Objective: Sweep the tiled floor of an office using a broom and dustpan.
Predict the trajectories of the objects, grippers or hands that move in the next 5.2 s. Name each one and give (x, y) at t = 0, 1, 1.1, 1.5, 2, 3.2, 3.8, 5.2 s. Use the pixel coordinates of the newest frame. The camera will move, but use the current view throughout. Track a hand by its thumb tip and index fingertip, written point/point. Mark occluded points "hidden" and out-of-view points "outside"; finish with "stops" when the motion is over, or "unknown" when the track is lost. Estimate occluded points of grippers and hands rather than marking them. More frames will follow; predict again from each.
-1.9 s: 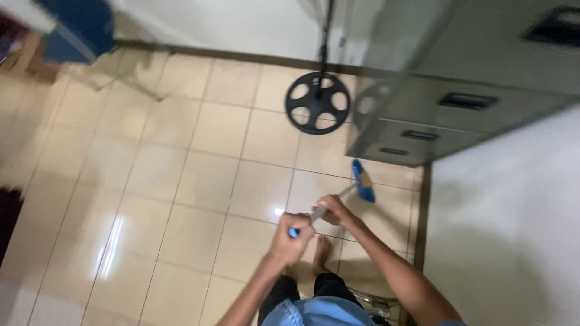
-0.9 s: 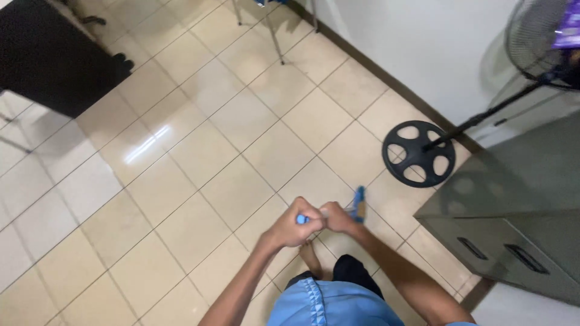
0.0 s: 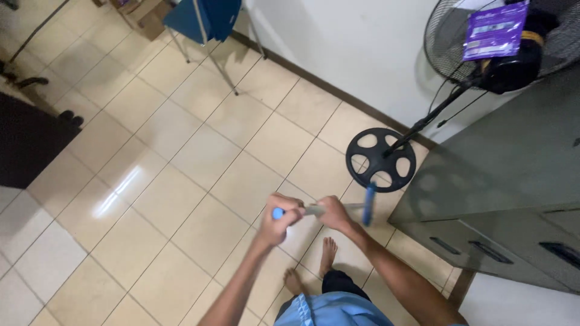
blue broom with white handle: (333, 209) (298, 134) (304, 130) (229, 133) (265, 74) (222, 33) (217, 43) (150, 2)
left hand: (303, 214)/(289, 223) (295, 135)/(290, 144) (288, 128)/(282, 138) (252, 129)/(246, 139) (263, 51)/(254, 60) outside/(251, 7) (221, 15)/(217, 24) outside
right hand: (318, 213)/(318, 213) (289, 154)/(290, 154) (298, 150)/(297, 147) (237, 170)/(241, 162) (263, 116)/(265, 110) (237, 59)/(236, 60) (230, 78)/(228, 74) (167, 37)/(175, 33)

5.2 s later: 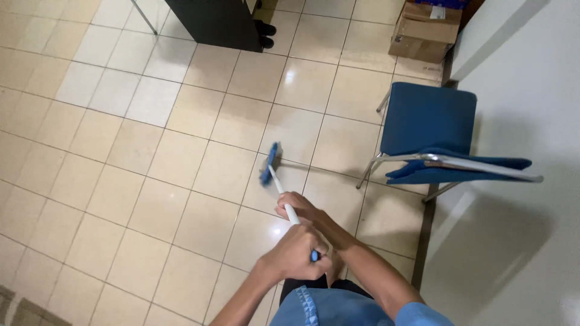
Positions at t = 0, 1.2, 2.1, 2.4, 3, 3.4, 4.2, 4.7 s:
blue broom with white handle: (285, 198) (257, 78) (277, 44) outside outside outside outside outside
left hand: (320, 257)/(307, 262) (276, 79)/(265, 84) (326, 40)/(318, 42) outside outside outside outside outside
right hand: (275, 210)/(290, 211) (254, 107)/(261, 101) (272, 70)/(277, 72) (287, 12)/(297, 21) (373, 19)/(382, 20) outside (400, 4)/(405, 0) outside

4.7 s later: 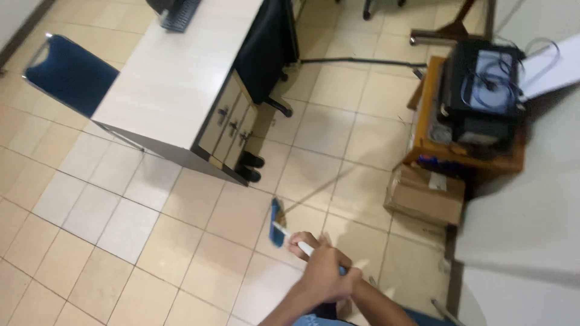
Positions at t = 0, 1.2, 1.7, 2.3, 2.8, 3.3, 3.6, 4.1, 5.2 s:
blue broom with white handle: (296, 241) (264, 103) (264, 116) (273, 133) (270, 73) (338, 78) (307, 104) (305, 64) outside
left hand: (354, 270)/(351, 273) (315, 87)/(308, 97) (319, 115)/(313, 123) (334, 139)/(332, 148) (275, 26)/(271, 41) (316, 65)/(317, 76) (310, 55)/(307, 69) (323, 7)/(310, 22) outside
right hand: (293, 252)/(295, 243) (267, 125)/(273, 128) (268, 136)/(273, 136) (276, 146)/(280, 145) (268, 102)/(265, 99) (334, 110)/(335, 110) (308, 140)/(308, 138) (311, 98)/(316, 98) outside

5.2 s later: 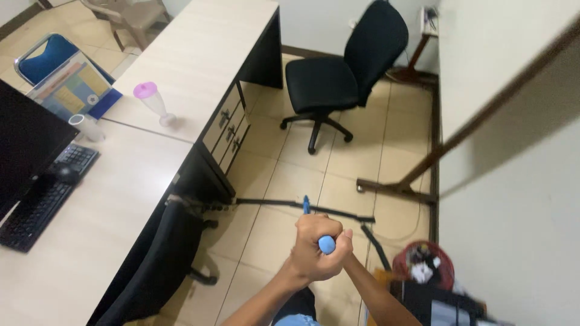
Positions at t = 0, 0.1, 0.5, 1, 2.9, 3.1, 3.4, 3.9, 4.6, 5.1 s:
blue broom with white handle: (313, 222) (307, 180) (298, 70) (297, 39) (274, 40) (265, 26) (259, 43) (275, 45) (281, 69) (282, 62)
left hand: (348, 230)/(326, 246) (342, 174)/(325, 191) (333, 60)/(311, 73) outside/(334, 7) (303, 31)/(304, 32) (292, 11)/(293, 14) (285, 19)/(286, 22) (309, 20)/(311, 25) (321, 31)/(326, 39) (325, 28)/(327, 36)
right hand: (325, 220)/(325, 233) (337, 187)/(332, 202) (295, 91)/(293, 92) (288, 80)/(294, 78) (272, 53)/(278, 51) (264, 48)/(269, 46) (260, 67)/(261, 64) (277, 60)/(281, 56) (287, 85)/(291, 80) (286, 83)/(290, 79)

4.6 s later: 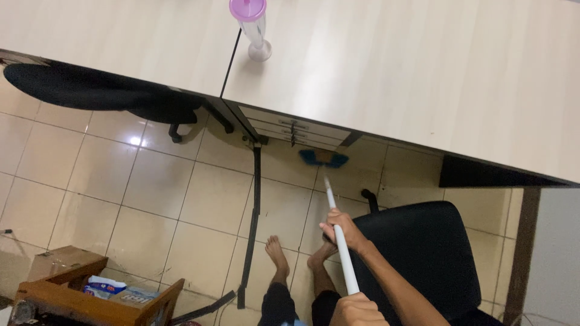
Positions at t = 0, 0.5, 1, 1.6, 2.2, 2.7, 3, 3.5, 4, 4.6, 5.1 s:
blue broom with white handle: (335, 217) (317, 228) (260, 244) (372, 243) (334, 276) (446, 233) (445, 191) (434, 197) (405, 186) (350, 265) (416, 244)
left hand: (389, 324)/outside outside outside outside outside outside (455, 260)/(443, 263) (440, 216)/(421, 213) (398, 249)/(382, 249) outside (382, 318)/(367, 312)
right hand: (322, 225)/(336, 230) (305, 227)/(316, 235) (251, 246)/(271, 246) (348, 236)/(357, 239) (313, 264)/(323, 271) (405, 216)/(412, 223) (420, 185)/(425, 187) (406, 182)/(405, 192) (387, 179)/(386, 182) (332, 241)/(337, 247) (386, 230)/(393, 232)

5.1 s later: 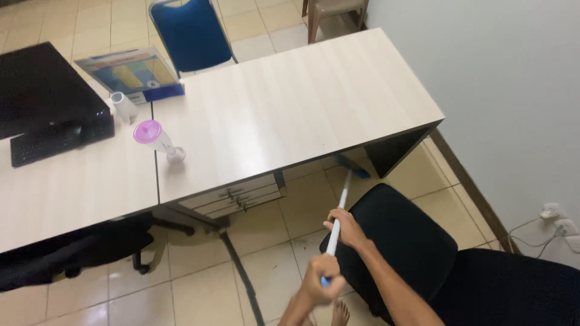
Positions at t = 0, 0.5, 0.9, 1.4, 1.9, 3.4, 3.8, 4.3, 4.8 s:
blue broom with white handle: (340, 216) (308, 240) (299, 257) (278, 298) (315, 285) (457, 290) (413, 289) (361, 286) (316, 293)
black wheeled office chair: (435, 272) (435, 272) (435, 272) (435, 272) (435, 272) (421, 278) (402, 245) (377, 209) (358, 189)
left hand: (339, 280)/(327, 282) (290, 279)/(277, 283) (289, 325)/outside outside (340, 323)/outside (480, 306)/(466, 319) (435, 309)/(419, 322) (381, 302)/(367, 318) (323, 314)/outside
right hand: (325, 222)/(331, 221) (291, 246)/(300, 248) (285, 266)/(298, 269) (263, 299)/(279, 302) (296, 284)/(305, 281) outside (522, 321)/(488, 296) (444, 259)/(425, 244) (383, 224)/(373, 204)

